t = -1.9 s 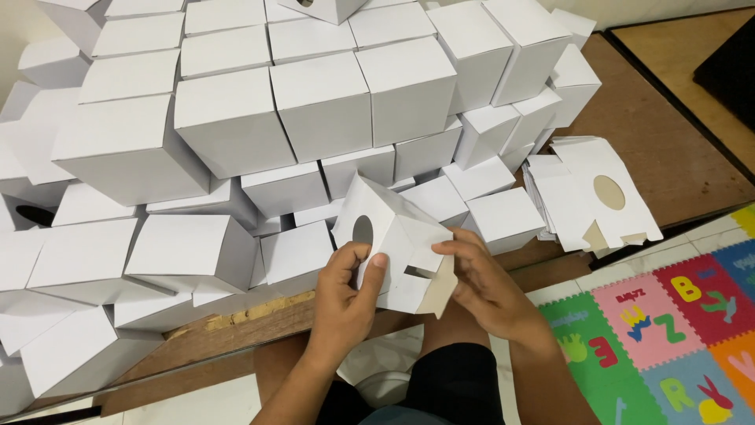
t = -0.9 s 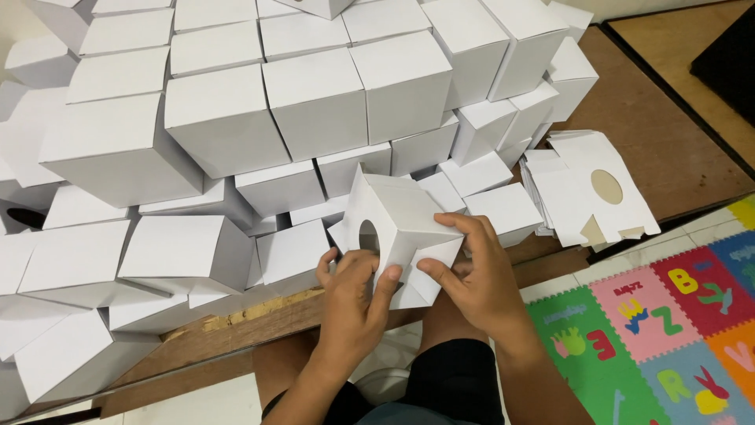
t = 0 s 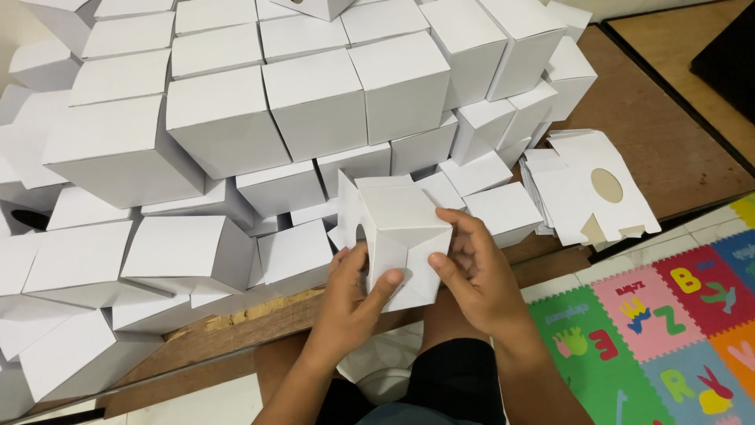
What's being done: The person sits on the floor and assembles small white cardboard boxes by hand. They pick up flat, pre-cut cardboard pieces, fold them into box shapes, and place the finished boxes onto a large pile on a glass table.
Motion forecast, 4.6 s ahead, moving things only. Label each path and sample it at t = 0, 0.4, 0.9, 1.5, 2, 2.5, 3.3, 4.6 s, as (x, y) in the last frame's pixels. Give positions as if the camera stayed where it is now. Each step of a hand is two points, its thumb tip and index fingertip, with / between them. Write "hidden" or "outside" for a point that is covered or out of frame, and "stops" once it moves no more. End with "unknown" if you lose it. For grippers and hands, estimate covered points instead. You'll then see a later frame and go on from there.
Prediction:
white cardboard box with oval window: (395, 241) (430, 264) (403, 201) (391, 220) (386, 211) (382, 210) (384, 208) (700, 147)
left hand: (397, 269)/(401, 256) (409, 338)/(416, 322) (366, 220)/(358, 193) (358, 202)/(357, 188) (349, 217)/(360, 171) (356, 230)/(353, 185) (361, 224)/(355, 188) (612, 190)/(603, 141)
right hand: (435, 257)/(441, 214) (497, 249)/(438, 214) (382, 260)/(465, 164) (438, 199)/(434, 204) (403, 219)/(390, 197) (398, 219)/(385, 206) (404, 222)/(388, 214) (657, 176)/(724, 154)

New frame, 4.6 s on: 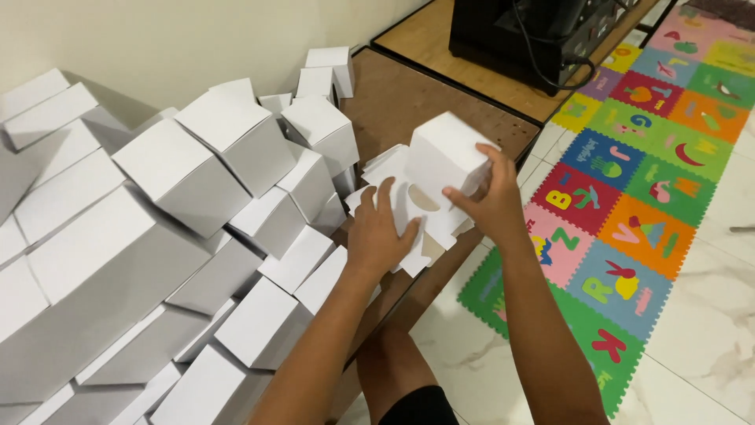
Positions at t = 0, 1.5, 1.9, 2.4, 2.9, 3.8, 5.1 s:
white cardboard box with oval window: (451, 159) (369, 125) (369, 125) (369, 125) (369, 125) hidden hidden
white cardboard box with oval window: (407, 210) (407, 210) (411, 195) (419, 190) (408, 253) (219, 411) outside
left hand: (417, 219)/(389, 179) (418, 227)/(397, 199) (418, 230)/(399, 200) (419, 229)/(390, 198) (374, 312)/(374, 275) outside outside
right hand: (441, 192)/(479, 147) (397, 126)/(412, 117) (432, 195)/(456, 182) (460, 183)/(463, 185) (470, 265)/(465, 253) outside/(274, 396) (325, 409)/(291, 418)

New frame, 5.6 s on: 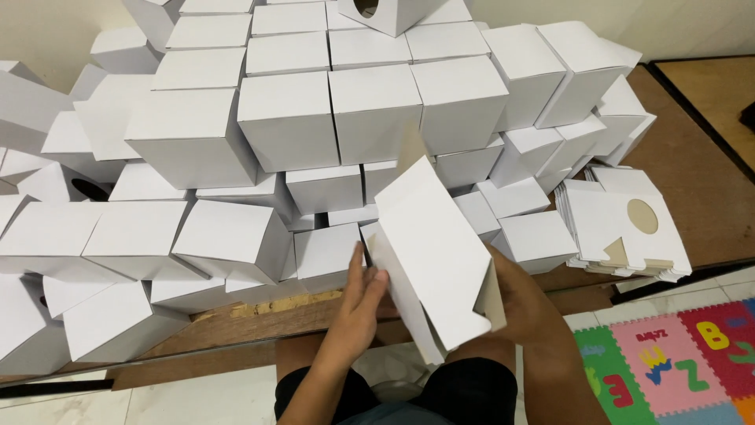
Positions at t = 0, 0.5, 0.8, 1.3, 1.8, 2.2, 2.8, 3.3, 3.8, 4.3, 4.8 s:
white cardboard box with oval window: (433, 254) (404, 258) (404, 253) (413, 288) (423, 274) (428, 274) (436, 260) (437, 246) (437, 243) (436, 250) (428, 251)
left hand: (379, 272)/(358, 243) (375, 310)/(386, 279) (362, 312)/(372, 286) (386, 309)/(395, 271) (390, 272)/(396, 253) (397, 276)/(405, 262) (410, 252)/(413, 251) (423, 252)/(418, 252) (420, 250)/(419, 244) (394, 246)/(410, 250) (416, 267)/(426, 262)
right hand: (460, 329)/(456, 240) (420, 326)/(412, 244) (411, 289)/(429, 263) (413, 300)/(420, 278) (474, 287)/(462, 230) (454, 278)/(449, 233) (444, 360)/(456, 316) (451, 282)/(450, 276) (431, 296)/(434, 280) (447, 338)/(471, 271) (477, 277)/(475, 255)

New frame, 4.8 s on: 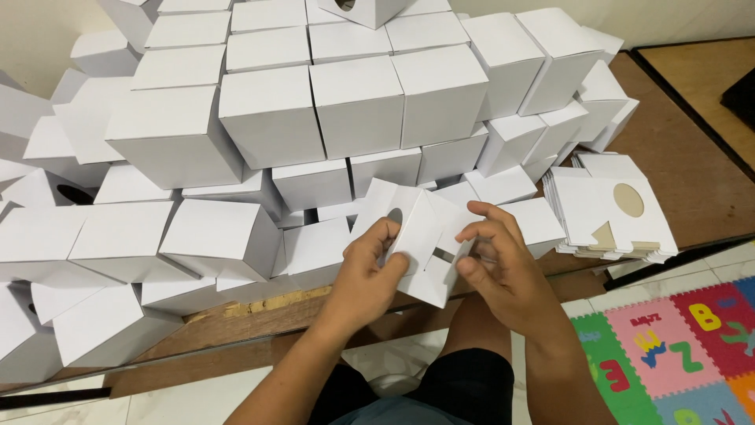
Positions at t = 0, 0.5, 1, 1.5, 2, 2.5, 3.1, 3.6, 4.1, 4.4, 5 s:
white cardboard box with oval window: (413, 240) (416, 236) (425, 243) (438, 238) (422, 201) (401, 210) (402, 208) (403, 214) (400, 210) stops
left hand: (401, 256)/(412, 251) (407, 235)/(407, 261) (417, 251)/(417, 263) (415, 307)/(419, 298) (384, 225)/(373, 190) (382, 203)/(373, 188) (384, 200)/(378, 172) (384, 200)/(381, 176) (367, 208)/(346, 169) (384, 222)/(358, 203) (380, 219)/(361, 198)
right hand: (461, 263)/(459, 242) (441, 267)/(465, 258) (430, 266)/(469, 222) (491, 235)/(436, 207) (391, 255)/(508, 172) (455, 212)/(436, 193) (431, 208)/(450, 168) (431, 212)/(431, 158) (433, 203)/(412, 185) (425, 220)/(407, 195) (425, 228)/(403, 205)

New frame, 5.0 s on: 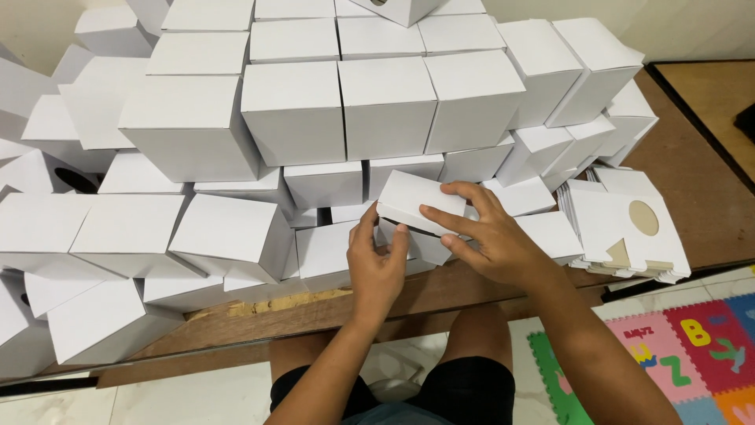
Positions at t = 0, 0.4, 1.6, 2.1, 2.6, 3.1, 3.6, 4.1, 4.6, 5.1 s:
white cardboard box with oval window: (421, 216) (423, 216) (423, 216) (421, 216) (421, 215) (474, 224) (699, 225) (710, 207) stops
flat white box blank with oval window: (629, 222) (629, 222) (629, 222) (629, 222) (629, 222) (629, 222) (629, 222) (619, 215) (642, 237) (712, 181)
left hand: (403, 227)/(382, 203) (399, 229)/(381, 202) (388, 210)/(381, 199) (391, 213)/(386, 200) (390, 212)/(384, 201) (443, 215)/(441, 200) (669, 214)/(657, 182) (623, 270)/(620, 227) (626, 232)/(619, 236) (706, 186)/(682, 190)
right hand: (446, 238)/(424, 213) (454, 234)/(428, 214) (443, 243)/(424, 223) (437, 243)/(420, 225) (434, 249)/(419, 227) (477, 275)/(530, 214) (680, 261)/outside (688, 225)/outside (752, 256)/outside (740, 279)/outside

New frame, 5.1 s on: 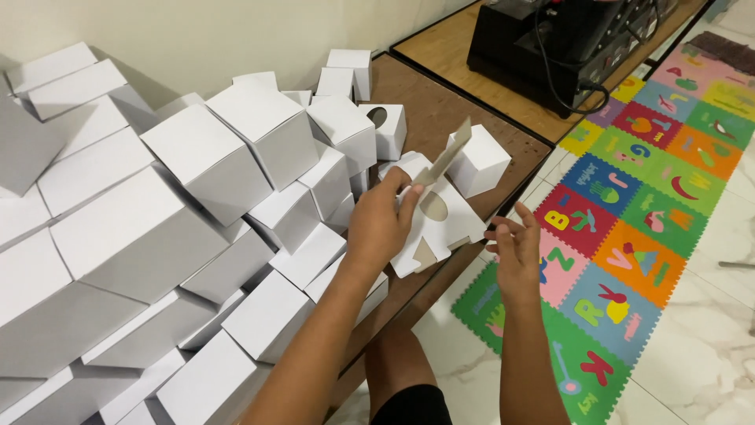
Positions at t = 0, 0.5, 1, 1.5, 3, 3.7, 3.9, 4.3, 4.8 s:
flat white box blank with oval window: (427, 175) (336, 272) (224, 378) (226, 390) (234, 424) outside outside outside outside
left hand: (418, 189)/(410, 196) (247, 309)/(262, 318) outside outside outside outside outside outside outside
right hand: (506, 228)/(519, 207) (414, 289)/(420, 253) (274, 395)/(273, 348) (257, 403)/(278, 403) (277, 405)/(276, 417) (265, 414)/(264, 420) (285, 395)/(257, 363) outside/(267, 350) (283, 407)/(278, 328)

